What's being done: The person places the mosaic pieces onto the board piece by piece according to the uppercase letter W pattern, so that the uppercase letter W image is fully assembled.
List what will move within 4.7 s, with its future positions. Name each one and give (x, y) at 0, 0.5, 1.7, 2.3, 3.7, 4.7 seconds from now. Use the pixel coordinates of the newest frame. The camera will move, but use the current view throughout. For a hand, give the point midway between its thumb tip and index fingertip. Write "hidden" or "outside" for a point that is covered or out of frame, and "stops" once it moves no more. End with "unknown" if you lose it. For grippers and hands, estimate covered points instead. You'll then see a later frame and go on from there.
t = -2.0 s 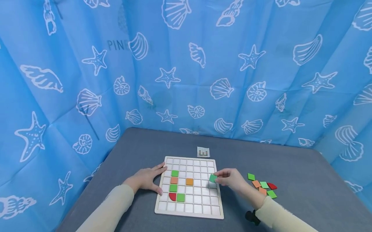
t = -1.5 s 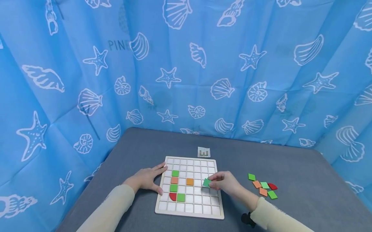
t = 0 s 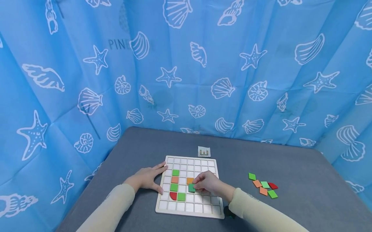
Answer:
right hand: (197, 187) (196, 187) (215, 179) (240, 173) (267, 191) (266, 193)

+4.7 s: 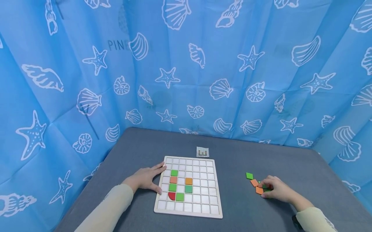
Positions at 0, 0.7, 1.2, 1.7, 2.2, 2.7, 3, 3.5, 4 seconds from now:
orange square tile: (259, 190) (250, 183) (244, 179) (240, 181) (238, 179) (236, 178) (234, 177) (230, 179) (224, 182)
right hand: (263, 193) (254, 184) (248, 179) (244, 180) (243, 179) (240, 176) (237, 176) (233, 178) (227, 182)

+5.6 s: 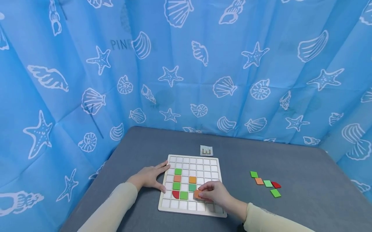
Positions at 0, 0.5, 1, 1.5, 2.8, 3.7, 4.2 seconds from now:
right hand: (201, 194) (196, 194) (197, 196) (200, 195) (243, 175) (272, 183) (281, 191)

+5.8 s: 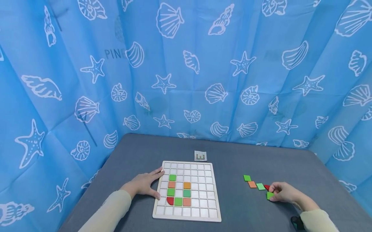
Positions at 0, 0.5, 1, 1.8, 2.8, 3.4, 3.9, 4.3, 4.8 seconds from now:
green square tile: (270, 196) (268, 190) (265, 184) (255, 183) (236, 184) (227, 189) (217, 197) (209, 201) (201, 203)

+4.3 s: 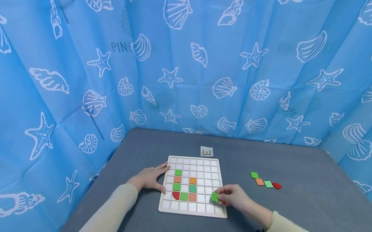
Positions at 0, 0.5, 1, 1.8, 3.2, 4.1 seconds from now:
green square tile: (215, 197) (207, 199) (203, 197) stops
right hand: (219, 197) (211, 197) (208, 196) (206, 198) (245, 178) (276, 167)

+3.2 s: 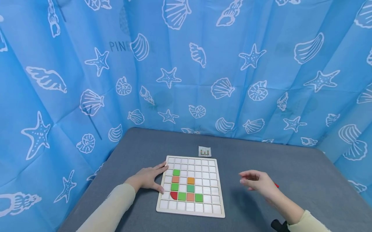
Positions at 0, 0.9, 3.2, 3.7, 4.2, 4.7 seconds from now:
red quarter-circle tile: (277, 186) (277, 186) (275, 185) (271, 178) (255, 175) (241, 178)
right hand: (243, 178) (273, 167) (277, 183) (274, 176) (259, 175) (245, 178)

